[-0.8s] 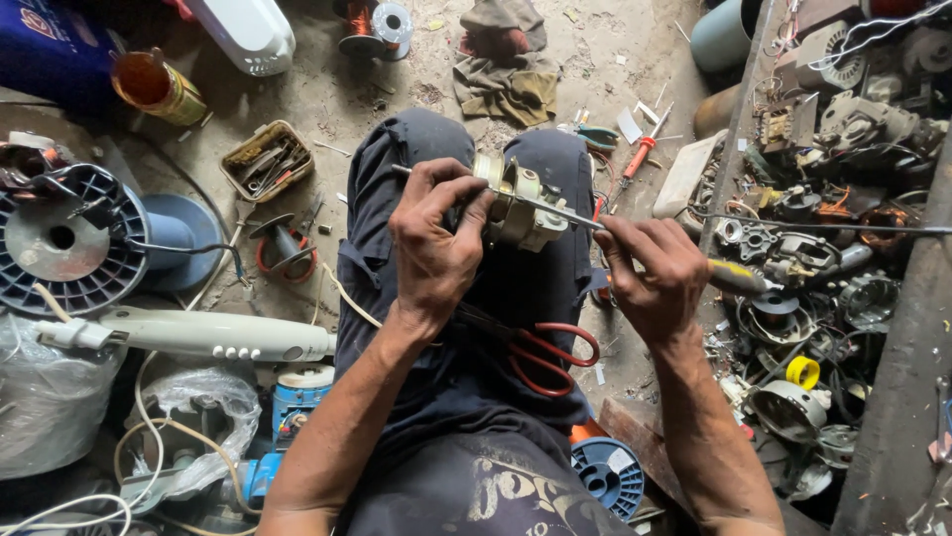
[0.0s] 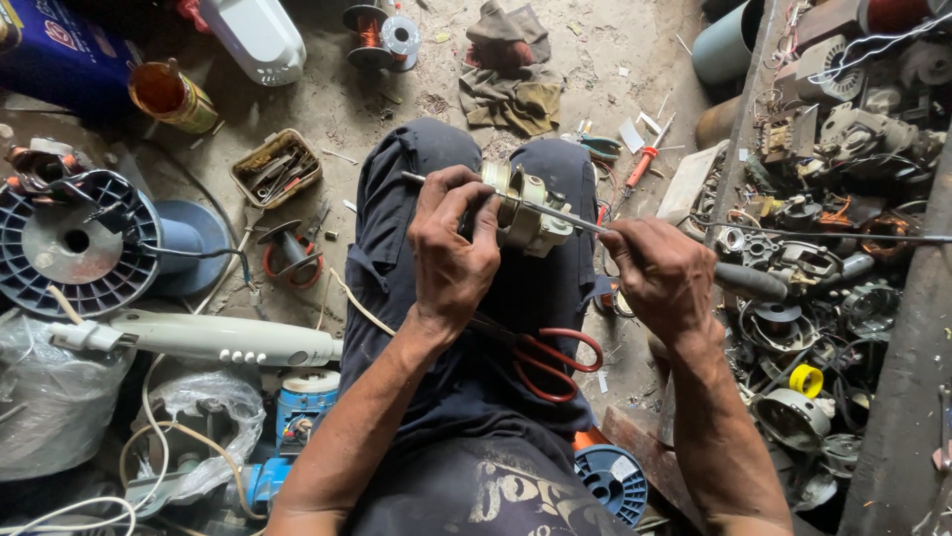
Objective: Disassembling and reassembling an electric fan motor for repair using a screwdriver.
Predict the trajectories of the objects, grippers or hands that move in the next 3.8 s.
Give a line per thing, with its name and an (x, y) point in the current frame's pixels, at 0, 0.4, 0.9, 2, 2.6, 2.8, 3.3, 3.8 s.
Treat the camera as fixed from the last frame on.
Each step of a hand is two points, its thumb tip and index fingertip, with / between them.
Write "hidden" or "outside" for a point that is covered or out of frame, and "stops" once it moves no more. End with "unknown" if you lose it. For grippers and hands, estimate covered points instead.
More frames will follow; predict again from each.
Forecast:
metal electric fan motor: (522, 210) (529, 219) (529, 223) (541, 210) (532, 149) (535, 194) (515, 277) (529, 239)
long screwdriver with black and yellow handle: (652, 247) (655, 251) (654, 247) (480, 427) stops
left hand: (500, 193)/(495, 193) (506, 201)/(508, 191) (506, 204)/(510, 192) (505, 261)/(520, 173) (508, 218)/(512, 105) (515, 197)/(525, 153) (478, 309)/(519, 217) (499, 289)/(528, 193)
right hand: (604, 231)/(607, 228) (598, 233)/(608, 228) (591, 229)/(602, 223) (449, 348)/(459, 333) (416, 401)/(388, 372) (512, 333)/(502, 318) (510, 325)/(548, 230) (532, 287)/(552, 195)

